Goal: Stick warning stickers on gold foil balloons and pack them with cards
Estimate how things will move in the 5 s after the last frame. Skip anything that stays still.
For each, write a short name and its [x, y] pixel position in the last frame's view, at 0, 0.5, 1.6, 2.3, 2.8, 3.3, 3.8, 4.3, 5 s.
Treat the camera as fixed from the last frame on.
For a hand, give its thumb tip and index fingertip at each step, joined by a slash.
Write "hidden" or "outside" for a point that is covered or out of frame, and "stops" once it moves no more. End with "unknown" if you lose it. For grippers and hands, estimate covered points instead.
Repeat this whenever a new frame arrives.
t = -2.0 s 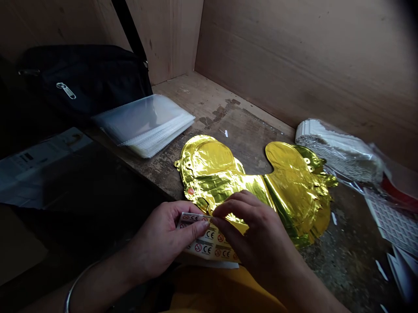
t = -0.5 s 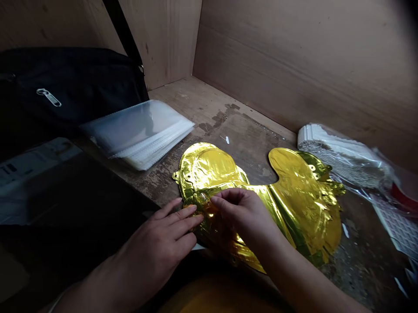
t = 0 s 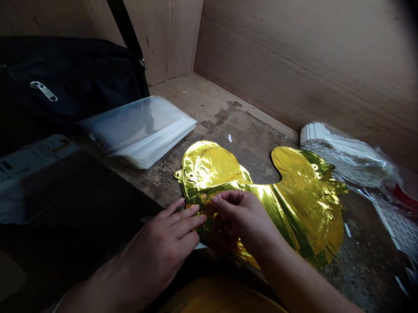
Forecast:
sheet of CE warning stickers: [201, 246] [200, 246] [186, 251] [196, 252] [203, 257] [233, 284] [232, 277] [221, 285] [210, 276]
gold foil balloon: [260, 200] [260, 200] [261, 210] [260, 217] [282, 204] [324, 211] hidden hidden hidden
left hand: [189, 236]/[201, 242] [188, 237]/[202, 243] [177, 243]/[182, 251] [180, 247]/[190, 256] [182, 244]/[191, 254] [195, 258]/[198, 262] [222, 252]/[212, 254] [226, 254]/[218, 263] [223, 264]/[209, 262]
right hand: [210, 196]/[214, 207] [208, 197]/[213, 208] [211, 223]/[208, 213] [239, 186]/[237, 194] [280, 187]/[277, 191] [368, 210]/[368, 200] [252, 240]/[243, 225] [217, 242]/[212, 242] [218, 262]/[211, 262]

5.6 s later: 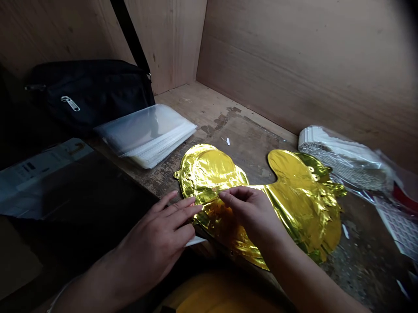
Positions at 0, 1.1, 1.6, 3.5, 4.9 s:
sheet of CE warning stickers: [195, 242] [191, 237] [135, 223] [183, 229] [189, 236]
gold foil balloon: [265, 198] [265, 198] [265, 198] [276, 212] [267, 213]
small warning sticker: [216, 193] [201, 198] [201, 197] hidden hidden
left hand: [183, 235]/[194, 243] [185, 229]/[193, 234] [192, 228]/[191, 234] [177, 228]/[182, 230] [180, 230]/[202, 237]
right hand: [218, 192]/[221, 200] [203, 198]/[206, 208] [219, 195]/[221, 192] [203, 202]/[203, 208] [245, 172]/[257, 184]

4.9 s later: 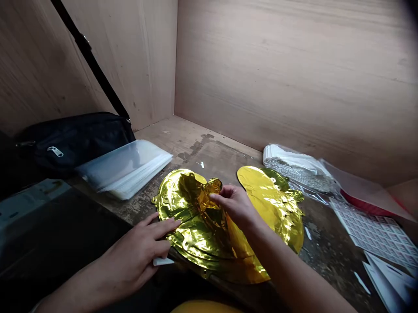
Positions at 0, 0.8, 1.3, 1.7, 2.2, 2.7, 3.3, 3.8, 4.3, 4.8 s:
sheet of CE warning stickers: [163, 262] [162, 262] [162, 262] [174, 282] [196, 271] [195, 285] [194, 294] [193, 280] [191, 273] [190, 268]
gold foil balloon: [225, 226] [259, 203] [266, 210] [274, 207] hidden hidden hidden hidden hidden hidden
right hand: [209, 193]/[222, 201] [270, 183]/[272, 183] [280, 194]/[281, 187] [245, 232]/[238, 216] [222, 266]/[220, 243] [221, 272]/[224, 286] [224, 276]/[226, 284] [227, 262]/[226, 271] [224, 256]/[222, 256] [227, 239]/[227, 234]

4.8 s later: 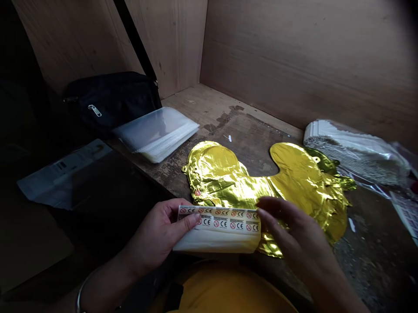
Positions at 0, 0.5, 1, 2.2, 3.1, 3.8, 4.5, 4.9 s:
sheet of CE warning stickers: [218, 229] [209, 228] [203, 227] [202, 228] [205, 232] [207, 234] [213, 238] [204, 238]
left hand: [201, 215]/[197, 222] [206, 217]/[207, 223] [205, 214]/[198, 225] [203, 214]/[202, 227] [203, 214]/[202, 231] [205, 214]/[207, 229] [210, 213]/[209, 227] [206, 209]/[205, 226]
right hand: [259, 211]/[257, 206] [218, 207]/[212, 210] [217, 216]/[206, 221] [215, 212]/[207, 219] [218, 213]/[210, 217] [221, 216]/[213, 220] [224, 213]/[220, 213] [222, 228]/[211, 232]

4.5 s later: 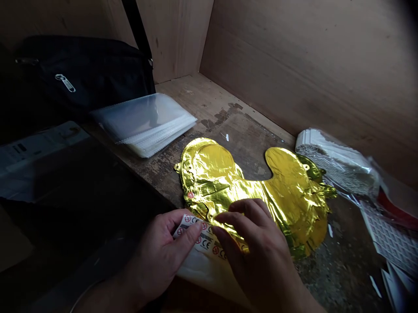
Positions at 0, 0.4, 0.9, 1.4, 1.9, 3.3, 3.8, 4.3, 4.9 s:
sheet of CE warning stickers: [208, 252] [197, 253] [205, 245] [198, 232] [195, 232] hidden [192, 245] [195, 245] [203, 246]
gold foil balloon: [250, 191] [250, 191] [250, 191] [250, 191] [250, 191] [250, 191] [254, 201] [257, 204] [264, 201]
small warning sticker: [207, 228] [204, 229] [209, 202] [214, 182] [200, 188] [199, 189] hidden hidden hidden
left hand: [205, 223]/[202, 236] [202, 217]/[198, 235] [201, 215]/[199, 232] [191, 224]/[198, 232] [189, 223]/[194, 232] [188, 224]/[194, 229] [176, 224]/[178, 231] [174, 219]/[177, 227] [184, 219]/[189, 227]
right hand: [222, 224]/[218, 223] [221, 244]/[207, 246] [232, 237]/[225, 248] [214, 183]/[216, 191] [202, 186]/[204, 196] [207, 184]/[214, 185] [207, 219]/[207, 208] [214, 215]/[209, 220] [220, 201]/[215, 206]

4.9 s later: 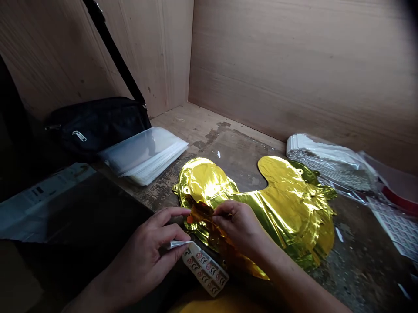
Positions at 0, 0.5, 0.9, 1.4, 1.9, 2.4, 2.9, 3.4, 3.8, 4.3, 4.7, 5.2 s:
sheet of CE warning stickers: [202, 265] [196, 258] [186, 249] [194, 258] [205, 270] [206, 264] [203, 267] [206, 265] [204, 267] stops
gold foil balloon: [251, 213] [247, 216] [241, 222] [279, 189] [296, 205] hidden hidden hidden hidden hidden hidden hidden
left hand: [182, 240]/[187, 247] [193, 254]/[196, 261] [189, 246]/[188, 253] unknown
right hand: [216, 218]/[212, 223] [209, 221]/[212, 226] [222, 205]/[225, 207] [293, 185]/[289, 189] [295, 206]/[291, 200] [213, 244]/[213, 255] [206, 245]/[202, 246] [209, 248]/[204, 243] [207, 252]/[201, 248] [207, 250]/[203, 249] [208, 248]/[205, 265] [207, 246]/[204, 251]

